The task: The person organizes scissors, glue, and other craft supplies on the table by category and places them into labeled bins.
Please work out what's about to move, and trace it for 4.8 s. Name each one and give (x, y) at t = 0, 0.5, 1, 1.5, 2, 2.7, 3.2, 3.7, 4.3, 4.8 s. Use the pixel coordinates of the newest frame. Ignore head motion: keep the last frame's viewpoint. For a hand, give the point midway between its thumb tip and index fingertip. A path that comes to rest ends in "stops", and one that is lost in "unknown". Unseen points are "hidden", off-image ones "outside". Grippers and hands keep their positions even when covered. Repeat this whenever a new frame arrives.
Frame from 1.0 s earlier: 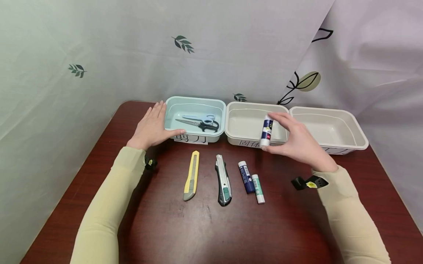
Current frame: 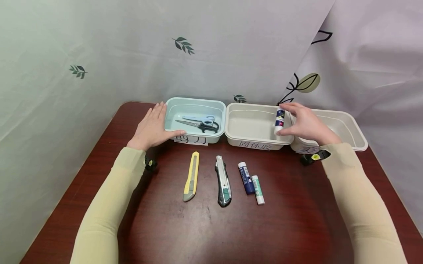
white and navy glue stick with red mark: (280, 121) (273, 131) stops
right hand: (278, 119) (279, 118) (280, 118) (279, 118) (282, 119) (282, 120) (277, 124) (270, 133) (257, 150) (250, 162)

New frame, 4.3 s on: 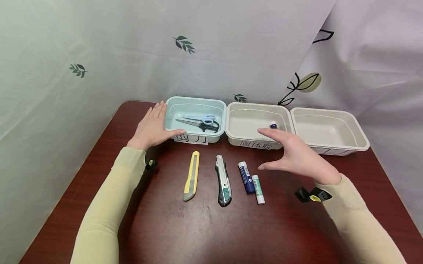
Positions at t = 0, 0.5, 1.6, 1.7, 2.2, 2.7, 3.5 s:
right hand: (257, 150) (250, 162) (243, 179) (243, 179) (242, 179) (242, 178) (245, 174)

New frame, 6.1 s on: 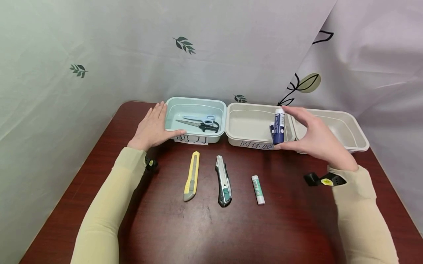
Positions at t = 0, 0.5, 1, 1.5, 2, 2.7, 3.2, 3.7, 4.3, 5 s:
dark blue glue stick: (279, 126) (281, 117) (277, 120) (273, 128) (234, 129) stops
right hand: (278, 127) (280, 116) (276, 119) (274, 121) (276, 118) (274, 121) (272, 128) (270, 137) (265, 153) (256, 176)

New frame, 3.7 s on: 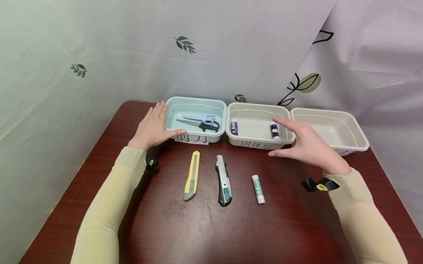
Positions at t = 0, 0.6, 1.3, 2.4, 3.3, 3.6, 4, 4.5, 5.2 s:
green and white glue stick: (258, 189) (258, 189) (258, 189) (259, 189) (259, 189) (259, 187) (259, 185) (259, 180) (262, 169)
right hand: (270, 136) (265, 152) (256, 175) (255, 191) (255, 190) (255, 189) (255, 185) (256, 180) (259, 169)

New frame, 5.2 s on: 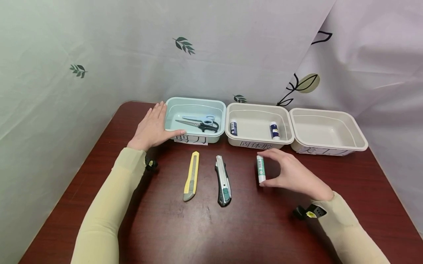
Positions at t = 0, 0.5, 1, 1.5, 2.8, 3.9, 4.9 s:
green and white glue stick: (261, 169) (265, 160) (270, 147) (274, 137) (276, 122) (264, 131) (264, 131)
right hand: (258, 170) (263, 161) (268, 147) (273, 137) (274, 120) (273, 120) (270, 118)

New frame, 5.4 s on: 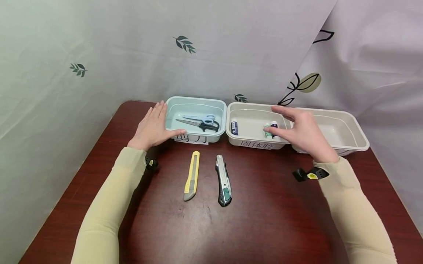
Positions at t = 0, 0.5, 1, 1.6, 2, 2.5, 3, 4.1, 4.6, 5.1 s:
silver and black utility knife: (223, 180) (223, 180) (223, 180) (223, 180) (222, 181) (224, 176) (223, 173) (241, 156) (276, 127) (318, 107)
right hand: (267, 119) (251, 132) (232, 151) (219, 173) (215, 178) (220, 176) (223, 177) (244, 160) (276, 131) (317, 108)

